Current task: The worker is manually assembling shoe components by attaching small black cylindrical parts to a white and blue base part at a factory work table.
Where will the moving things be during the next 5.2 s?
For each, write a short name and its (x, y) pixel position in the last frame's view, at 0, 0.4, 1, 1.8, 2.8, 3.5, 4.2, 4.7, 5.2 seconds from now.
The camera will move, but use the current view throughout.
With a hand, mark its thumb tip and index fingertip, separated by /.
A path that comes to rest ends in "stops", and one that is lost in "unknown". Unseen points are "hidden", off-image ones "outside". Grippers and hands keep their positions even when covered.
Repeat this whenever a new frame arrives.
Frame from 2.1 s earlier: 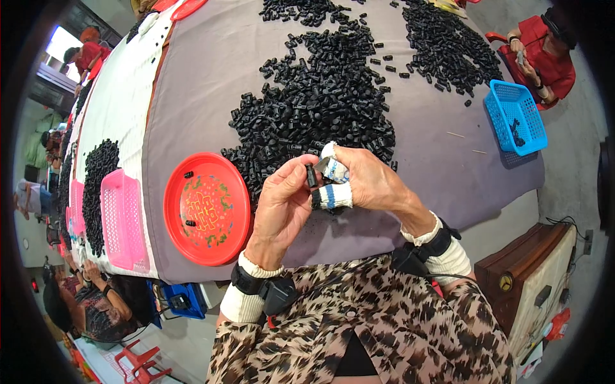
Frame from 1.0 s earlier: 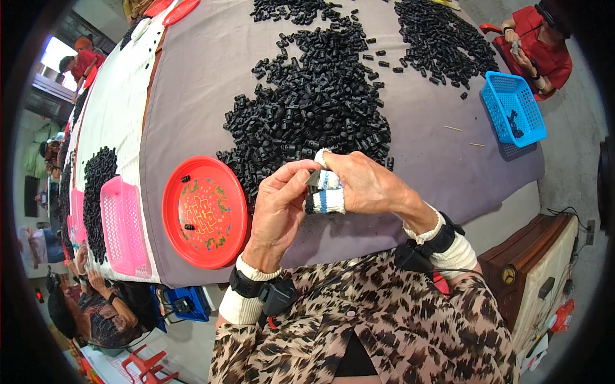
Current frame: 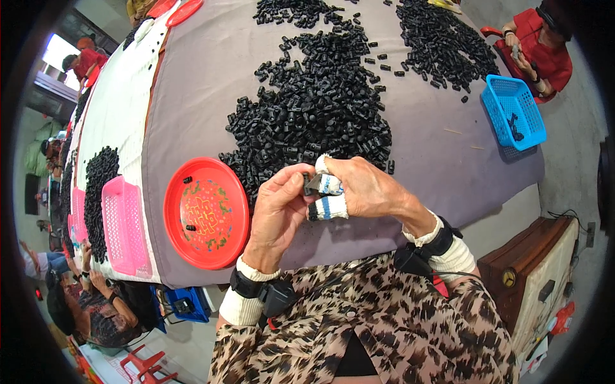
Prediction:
small metal trimming blade: (313, 183) (351, 135) (356, 141) (298, 136) (312, 125) (308, 149) (308, 156) (310, 165) (317, 151)
small black cylindrical part: (307, 184) (201, 204) (183, 228) stops
small black cylindrical part: hidden hidden hidden (288, 162) (303, 153) (292, 158) (304, 168) (307, 172) (305, 166)
left hand: (293, 173)/(307, 166) (196, 198)/(196, 192) (317, 160)/(307, 151) (289, 175)/(280, 156) (295, 157)/(302, 140) (277, 155)/(288, 142) (292, 158)/(302, 147) (296, 161)/(308, 150) (291, 161)/(304, 146)
right hand: (316, 205)/(330, 181) (355, 151)/(354, 156) (363, 155)/(358, 158) (300, 162)/(295, 144) (309, 152)/(310, 130) (299, 185)/(310, 155) (307, 189)/(324, 164) (307, 191)/(326, 167) (307, 184)/(317, 153)

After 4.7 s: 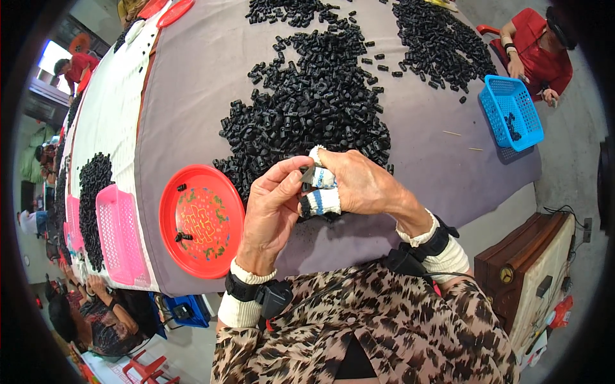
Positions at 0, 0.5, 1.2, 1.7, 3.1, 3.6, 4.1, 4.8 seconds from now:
small metal trimming blade: (308, 175) (316, 161) (317, 170) (316, 171) (313, 179) stops
right hand: (307, 203)/(325, 176) (307, 197)/(316, 163) (311, 194)/(310, 165) (313, 191)/(313, 163) (312, 207)/(329, 181) stops

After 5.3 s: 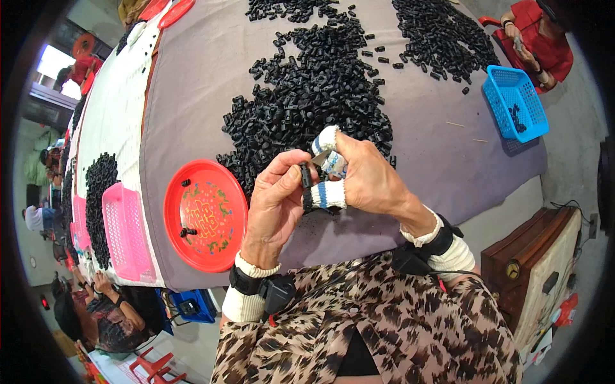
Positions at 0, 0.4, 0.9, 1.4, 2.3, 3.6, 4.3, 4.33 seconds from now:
small metal trimming blade: (319, 159) (320, 169) (319, 163) (313, 167) (318, 168) (317, 174) stops
small black cylindrical part: (307, 176) (312, 172) (310, 174) (312, 181) (312, 181) (321, 188) stops
left hand: (291, 168)/(304, 156) (308, 172)/(303, 152) (294, 167)/(302, 149) (297, 174)/(310, 157) (295, 174)/(308, 160) (304, 176)/(314, 162) stops
right hand: (311, 193)/(316, 161) (314, 188)/(308, 159) (309, 186)/(315, 155) (311, 202)/(325, 167) (315, 201)/(326, 169) (316, 207)/(332, 174) (321, 202)/(338, 172) (321, 202)/(338, 172)

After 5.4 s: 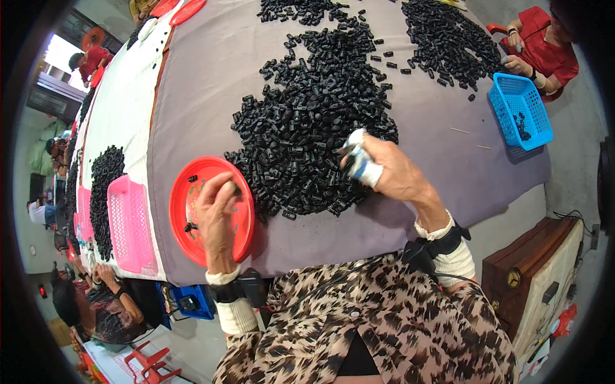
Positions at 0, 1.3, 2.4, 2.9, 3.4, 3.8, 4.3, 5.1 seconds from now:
small metal trimming blade: (343, 150) (341, 127) (320, 153) (320, 152) (322, 160) (314, 163) (310, 158) (309, 159)
small black cylindrical part: (236, 191) (181, 208) stops
small black cylindrical part: hidden (312, 146) (293, 161) (286, 159) (298, 163) (297, 160) (297, 162) (303, 173)
left hand: (231, 184)/(233, 174) (311, 151)/(304, 144) (296, 165)/(300, 144) (275, 155)/(285, 138) (281, 161)/(290, 140) (295, 163)/(296, 140) (287, 164)/(293, 141) (289, 169)/(297, 147)
right hand: (346, 166)/(345, 157) (345, 147)/(335, 137) (308, 177)/(315, 153) (311, 170)/(315, 148) (309, 175)/(312, 155) (307, 179)/(313, 156) (305, 174)/(316, 149) (304, 191)/(321, 165)

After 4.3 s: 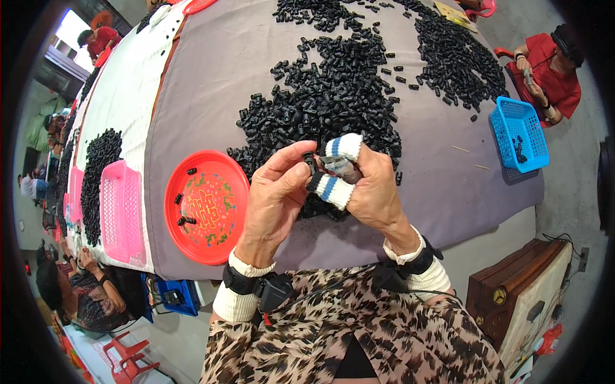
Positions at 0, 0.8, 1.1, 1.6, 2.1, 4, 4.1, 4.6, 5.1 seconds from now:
small metal trimming blade: (325, 161) (322, 162) (322, 165) (323, 169) (328, 169) (330, 169) (325, 169) (323, 173) (324, 175)
small black cylindrical part: (311, 164) (315, 175) (319, 178) (320, 180) (321, 179) (315, 181) (315, 182) (318, 184) (320, 186)
left hand: (301, 165)/(308, 144) (303, 170)/(312, 149) (304, 172)/(315, 152) (308, 171)/(319, 154) (310, 172)/(322, 157) (302, 175)/(316, 159) (302, 176)/(315, 160) (307, 174)/(318, 160) (308, 177)/(319, 163)
right hand: (318, 177)/(331, 153) (315, 193)/(332, 169) (317, 196)/(334, 171) (319, 198)/(337, 173) (323, 202)/(335, 174) (325, 202)/(334, 178) (321, 206)/(332, 181) (324, 205)/(341, 180) (322, 204)/(339, 179)

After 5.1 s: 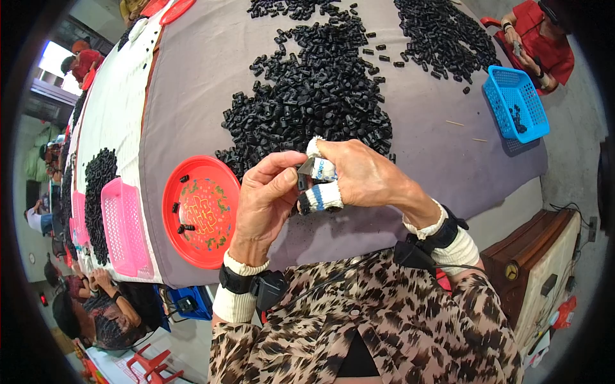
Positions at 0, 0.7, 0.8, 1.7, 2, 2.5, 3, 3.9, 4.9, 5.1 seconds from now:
left hand: (288, 172)/(299, 155) (290, 170)/(298, 153) (283, 167)/(292, 150) (281, 174)/(292, 157) (283, 172)/(293, 157) (286, 174)/(295, 159) (290, 175)/(297, 158) (291, 175)/(297, 159) (300, 176)/(298, 154) (302, 169)/(301, 151)

